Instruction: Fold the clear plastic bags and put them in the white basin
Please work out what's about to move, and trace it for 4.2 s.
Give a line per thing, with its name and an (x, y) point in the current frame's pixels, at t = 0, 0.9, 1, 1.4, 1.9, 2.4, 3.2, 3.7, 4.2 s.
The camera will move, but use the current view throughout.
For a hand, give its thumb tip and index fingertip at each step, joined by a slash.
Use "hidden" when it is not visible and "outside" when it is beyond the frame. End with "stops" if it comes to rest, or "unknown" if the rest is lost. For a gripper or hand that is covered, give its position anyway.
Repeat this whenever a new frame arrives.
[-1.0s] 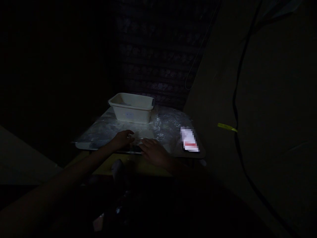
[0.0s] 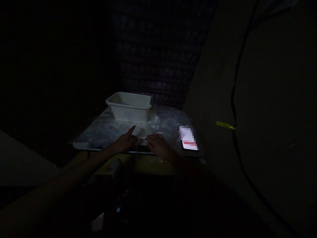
clear plastic bag: (142, 143) (146, 144) (148, 144) (151, 141) (153, 141) (154, 141) (155, 142) (155, 143) (158, 144)
left hand: (137, 140)/(134, 126) (144, 154)/(144, 141) (144, 152)/(145, 140) (156, 150)/(155, 139) (167, 151)/(163, 138) (166, 150)/(163, 138) (150, 139)/(152, 133) (157, 135)/(160, 128) (153, 133)/(156, 130)
right hand: (148, 144)/(144, 142) (150, 134)/(148, 129) (160, 128)/(158, 125) (167, 129)/(166, 125) (168, 128)/(169, 120) (163, 127)/(162, 121) (162, 136)/(159, 129) (162, 134)/(162, 135) (164, 137)/(162, 137)

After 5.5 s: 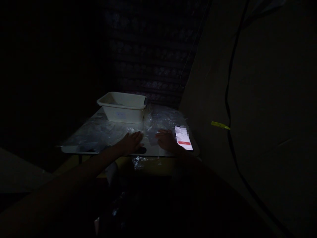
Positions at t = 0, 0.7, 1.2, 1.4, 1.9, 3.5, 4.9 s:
clear plastic bag: (148, 145) (147, 145) (147, 145) (147, 146) (146, 145) (147, 146) (140, 149)
left hand: (142, 145)/(143, 136) (141, 136)/(143, 132) (142, 136)/(144, 136) stops
right hand: (159, 141)/(155, 139) (158, 143)/(152, 143) (158, 142)/(153, 140) (158, 141)/(153, 140) (157, 142)/(152, 142) (160, 144)/(154, 145) (153, 151)/(150, 152)

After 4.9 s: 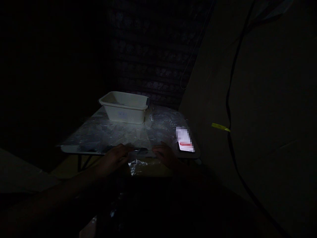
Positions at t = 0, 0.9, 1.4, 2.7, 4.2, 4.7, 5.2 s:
clear plastic bag: (142, 149) (142, 140) (140, 139) (143, 139) (144, 137) (146, 133) (136, 138)
left hand: (129, 158)/(135, 151) (133, 141)/(130, 146) (131, 145)/(129, 139) (139, 148)/(136, 137) (144, 152)/(144, 155) unknown
right hand: (155, 152)/(151, 153) (153, 140)/(152, 135) (152, 140)/(152, 135) (156, 135)/(154, 133) (154, 127)/(150, 123) (166, 118)/(159, 120) (150, 135)/(149, 135)

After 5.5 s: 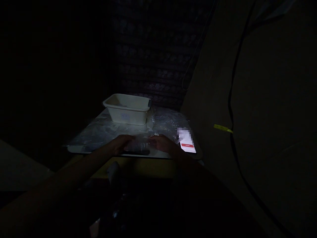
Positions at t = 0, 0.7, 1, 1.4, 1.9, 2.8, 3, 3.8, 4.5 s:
clear plastic bag: (140, 143) (141, 140) (141, 140) (141, 139) (143, 141) (141, 141) (140, 142) (143, 141) (138, 137)
left hand: (137, 140)/(137, 140) (134, 138)/(136, 137) (134, 138)/(136, 137) (133, 138)/(135, 135) (132, 140)/(133, 138) (137, 149)/(141, 140) (139, 153)/(141, 140) (140, 154)/(140, 140) (132, 133)/(133, 131)
right hand: (150, 138)/(150, 138) (152, 137)/(151, 136) (152, 135)/(150, 136) (153, 137)/(151, 135) (155, 139)/(153, 136) (142, 140)/(142, 132) (133, 147)/(138, 138) (146, 148)/(153, 139) (146, 140)/(144, 135)

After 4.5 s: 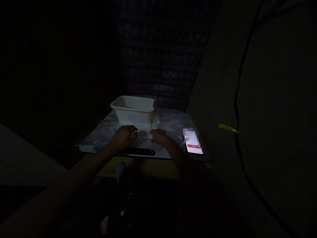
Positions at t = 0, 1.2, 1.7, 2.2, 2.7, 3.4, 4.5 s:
clear plastic bag: (144, 137) (151, 133) (151, 127) (150, 132) (151, 134) (151, 141) (147, 137)
left hand: (138, 134)/(139, 132) (152, 127)/(152, 128) (150, 128)/(149, 130) (147, 130)/(150, 126) (149, 133)/(146, 124) (157, 160)/(153, 139) (142, 134)/(143, 131)
right hand: (151, 140)/(149, 135) (154, 128)/(157, 130) (156, 130)/(158, 131) (158, 129)/(157, 127) (157, 130)/(157, 126) (149, 147)/(150, 138) (155, 137)/(151, 133)

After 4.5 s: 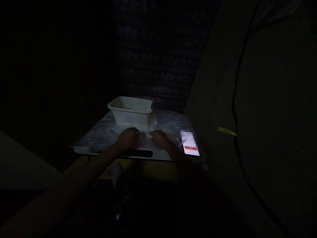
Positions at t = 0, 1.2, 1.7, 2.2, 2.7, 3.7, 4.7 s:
clear plastic bag: (145, 138) (148, 130) (148, 128) (149, 130) (146, 129) (147, 129) (147, 132)
left hand: (139, 135)/(141, 133) (145, 127)/(145, 126) (143, 126)/(143, 128) (146, 129)/(144, 131) (144, 126)/(143, 128) (143, 129)/(141, 129) (143, 131)/(141, 132)
right hand: (152, 138)/(149, 134) (148, 131)/(149, 129) (151, 128)/(152, 128) (150, 125)/(152, 127) (144, 134)/(145, 131) (151, 129)/(151, 128) (150, 130)/(150, 125)

